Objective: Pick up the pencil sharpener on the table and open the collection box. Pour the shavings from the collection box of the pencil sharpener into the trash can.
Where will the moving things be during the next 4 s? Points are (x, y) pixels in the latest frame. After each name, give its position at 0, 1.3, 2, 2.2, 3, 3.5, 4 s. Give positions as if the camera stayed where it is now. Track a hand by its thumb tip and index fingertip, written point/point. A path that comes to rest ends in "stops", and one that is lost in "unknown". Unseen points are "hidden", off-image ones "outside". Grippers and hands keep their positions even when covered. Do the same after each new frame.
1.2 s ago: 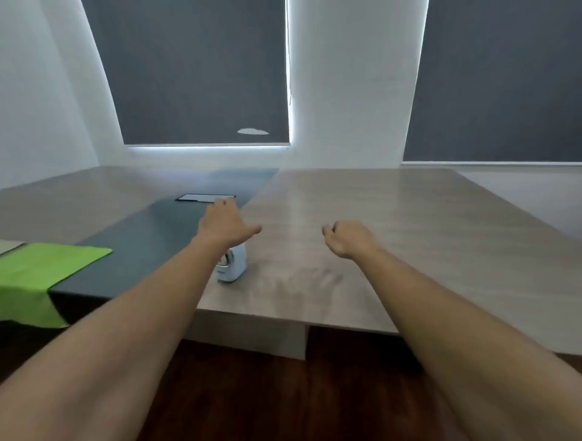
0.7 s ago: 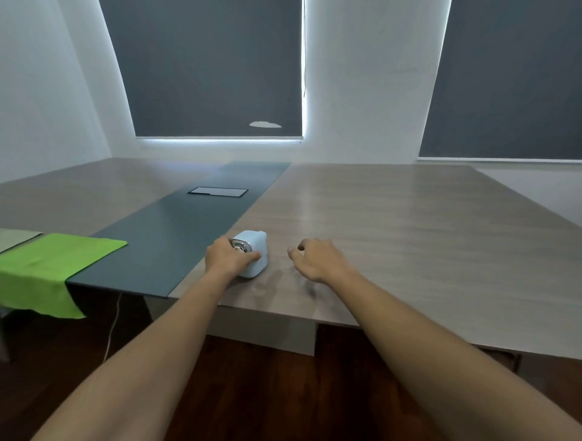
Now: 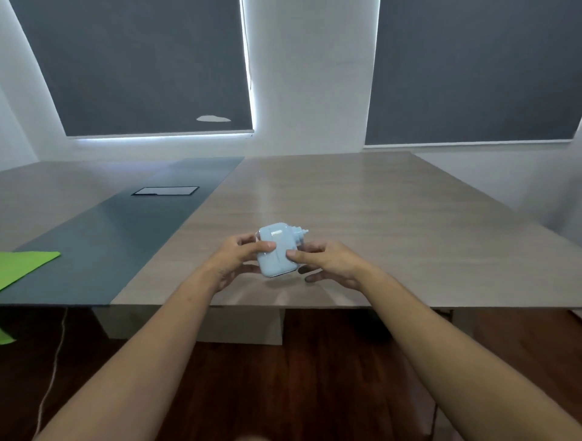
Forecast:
light blue pencil sharpener: (277, 249) (292, 249) stops
translucent blue shavings collection box: (292, 258) (355, 258) (551, 312) outside outside outside outside
left hand: (275, 249)/(277, 241) (295, 259)/(276, 233) (495, 266)/(463, 237) outside/(563, 309) outside outside outside
right hand: (287, 255)/(288, 256) (364, 266)/(369, 246) (574, 330)/(572, 300) outside outside outside outside

